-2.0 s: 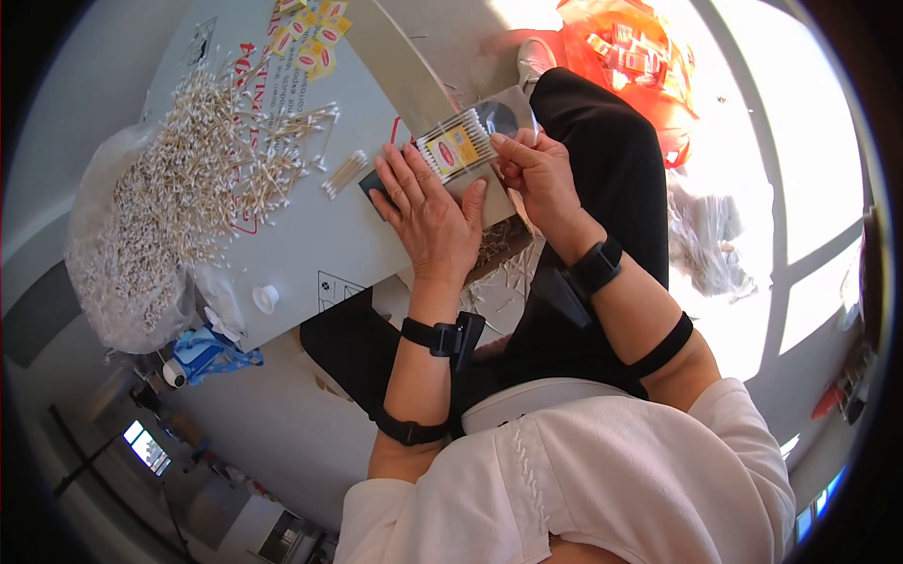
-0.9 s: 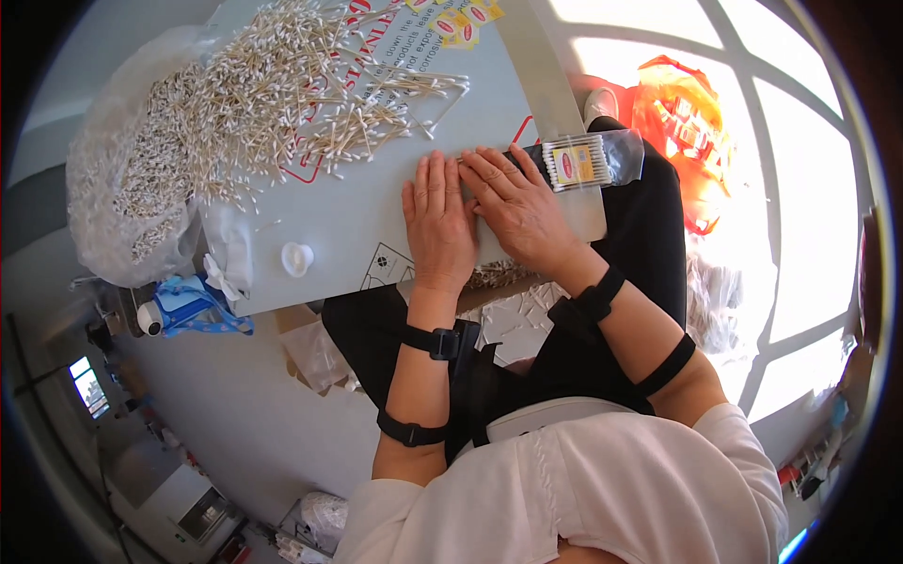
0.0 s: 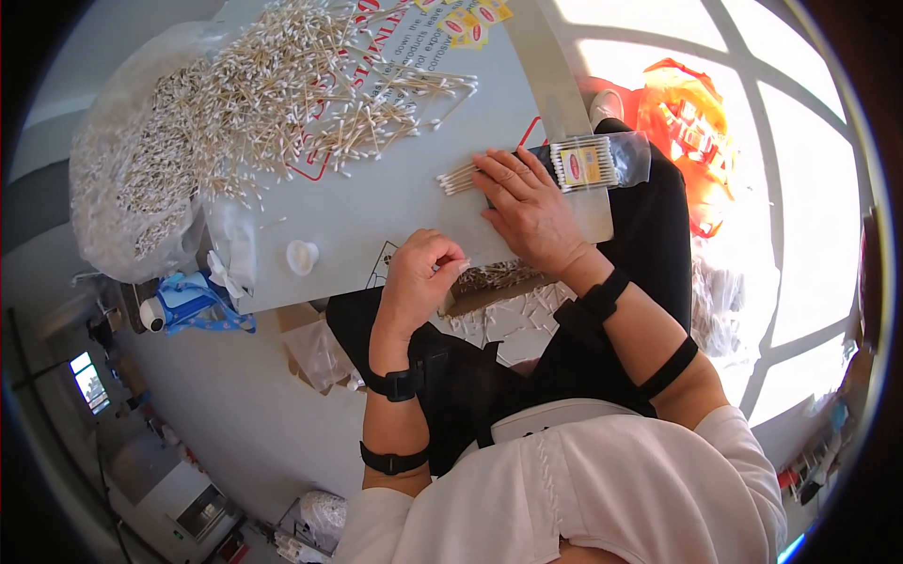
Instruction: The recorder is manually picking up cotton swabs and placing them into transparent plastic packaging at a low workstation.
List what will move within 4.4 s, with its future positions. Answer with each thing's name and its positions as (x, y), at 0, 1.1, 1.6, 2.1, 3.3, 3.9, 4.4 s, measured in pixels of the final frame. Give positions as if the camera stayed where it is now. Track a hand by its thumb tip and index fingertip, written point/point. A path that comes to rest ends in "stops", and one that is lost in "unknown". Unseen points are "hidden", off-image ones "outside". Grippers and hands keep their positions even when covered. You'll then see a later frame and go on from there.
left hand: (456, 251)/(450, 247) (399, 166)/(395, 157) (406, 143)/(394, 151) (394, 133)/(392, 132) (432, 253)/(435, 243) (386, 184)/(379, 190) (423, 195)/(416, 191)

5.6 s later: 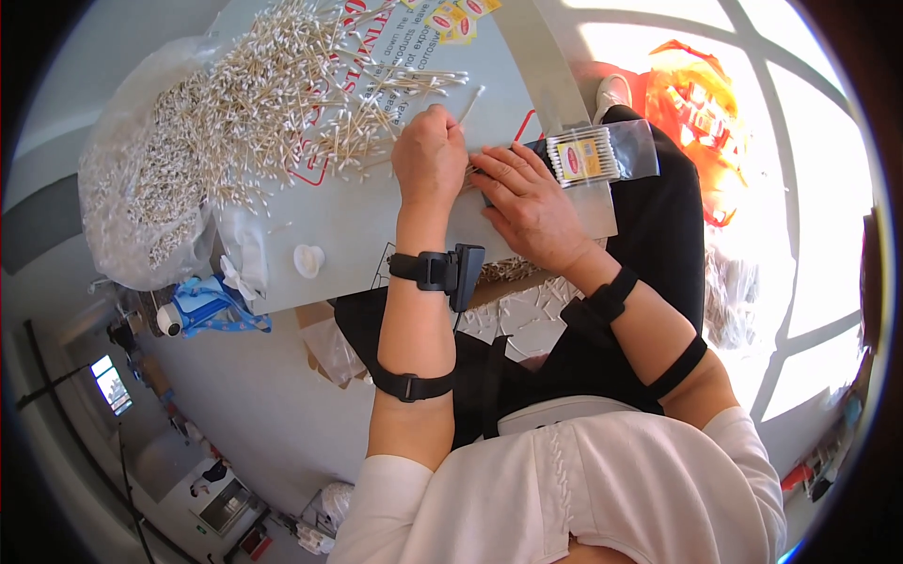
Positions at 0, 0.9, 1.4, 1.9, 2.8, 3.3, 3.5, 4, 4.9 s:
left hand: (460, 133)/(449, 133) (434, 165)/(424, 165) (434, 147)/(427, 146) (439, 160)/(438, 151) (391, 174)/(382, 164) (408, 156)/(403, 143) (423, 135)/(422, 125) (451, 149)/(451, 147) (438, 96)/(435, 90)

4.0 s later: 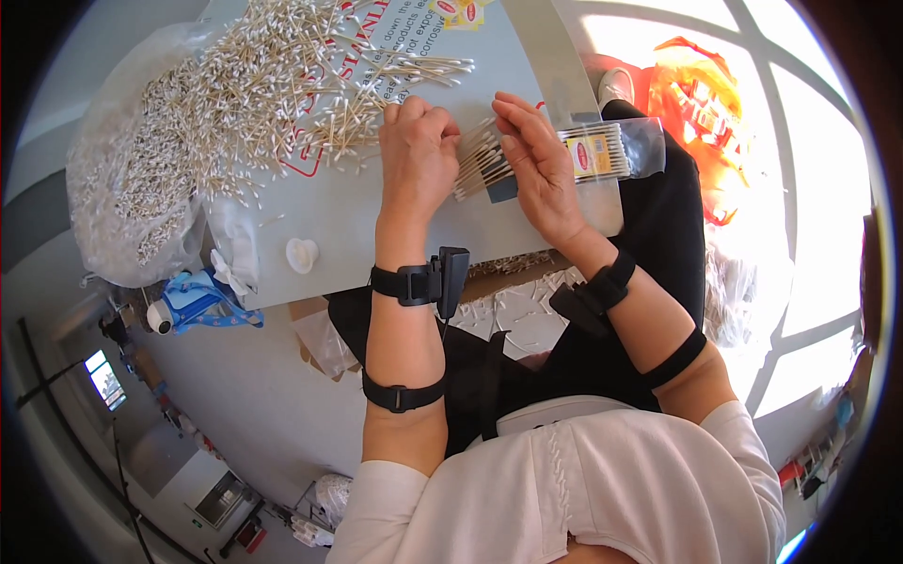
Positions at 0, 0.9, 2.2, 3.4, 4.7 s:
left hand: (451, 140)/(451, 137) (438, 84)/(435, 78) (404, 143)/(401, 135) (443, 119)/(440, 114) (426, 151)/(426, 146)

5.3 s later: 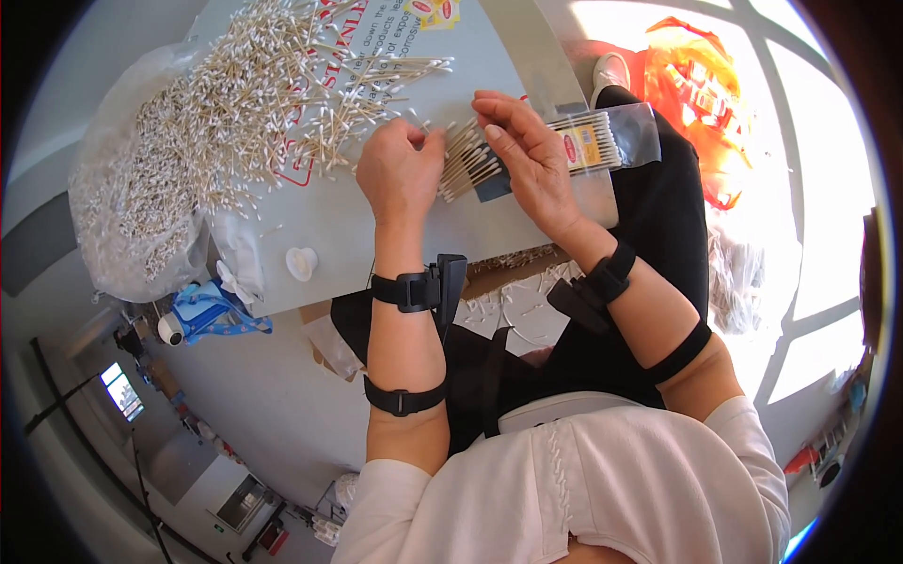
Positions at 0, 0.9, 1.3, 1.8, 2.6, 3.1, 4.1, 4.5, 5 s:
left hand: (434, 136)/(421, 146) (431, 144)/(436, 125) (446, 160)/(445, 148) (443, 175)/(437, 170) (443, 140)/(433, 135) (429, 128)/(427, 125) (443, 156)/(437, 137) (441, 141)/(438, 140) (441, 137)/(440, 133)
right hand: (488, 128)/(479, 107) (494, 122)/(482, 99) (496, 110)/(483, 86) (506, 104)/(487, 84) (504, 106)/(488, 87) (504, 106)/(487, 87) (505, 113)/(480, 92) (503, 115)/(481, 94) unknown

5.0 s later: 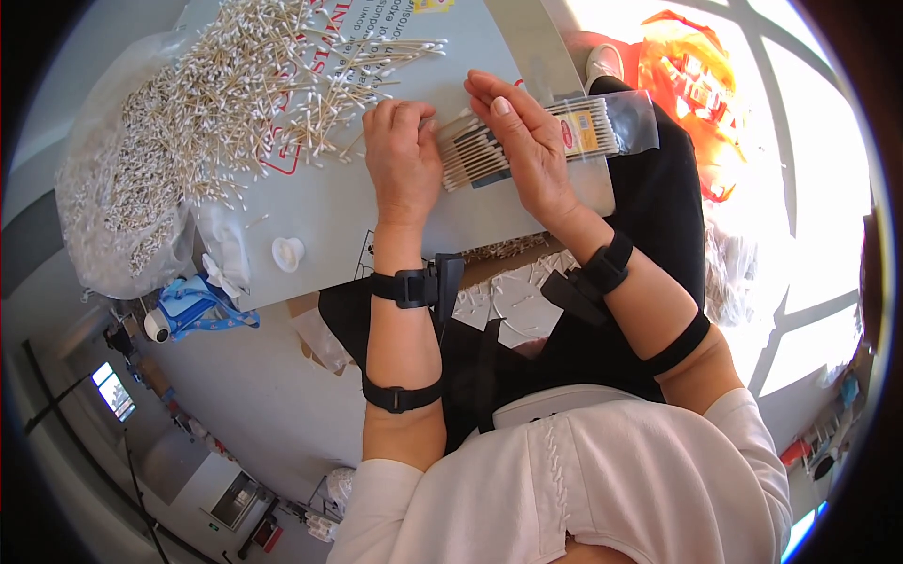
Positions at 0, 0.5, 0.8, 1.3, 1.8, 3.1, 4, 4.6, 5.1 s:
left hand: (433, 122)/(433, 118) (453, 127)/(447, 126) (435, 123)/(430, 113) (388, 134)/(386, 104) (452, 153)/(403, 116) (392, 161)/(391, 116) (513, 187)/(465, 122) (518, 184)/(475, 123) (518, 179)/(477, 121)

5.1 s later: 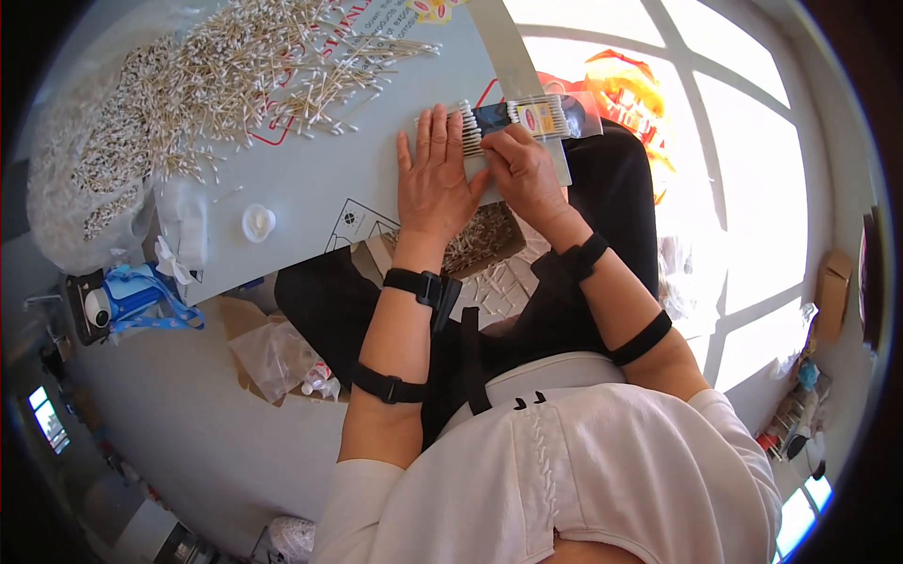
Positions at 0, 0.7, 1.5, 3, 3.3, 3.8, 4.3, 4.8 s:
row of wooden cotton swabs: (457, 133) (459, 135) (459, 134) (460, 142) (463, 144) (449, 141) (471, 131) (480, 134)
single cotton swab: hidden hidden hidden (444, 113) (436, 91) stops
left hand: (483, 169)/(455, 114) (483, 168)/(454, 113) (484, 169)/(452, 114) (492, 171)/(452, 117) (491, 170)/(452, 117) (388, 125)/(382, 100) (422, 115)/(414, 90) (496, 167)/(465, 110)
right hand: (491, 153)/(486, 146) (487, 150)/(482, 138) (482, 143)/(480, 137) (466, 106)/(466, 102) (459, 78)/(457, 75) (482, 116)/(476, 92) (496, 95)/(489, 77) (498, 153)/(479, 115)

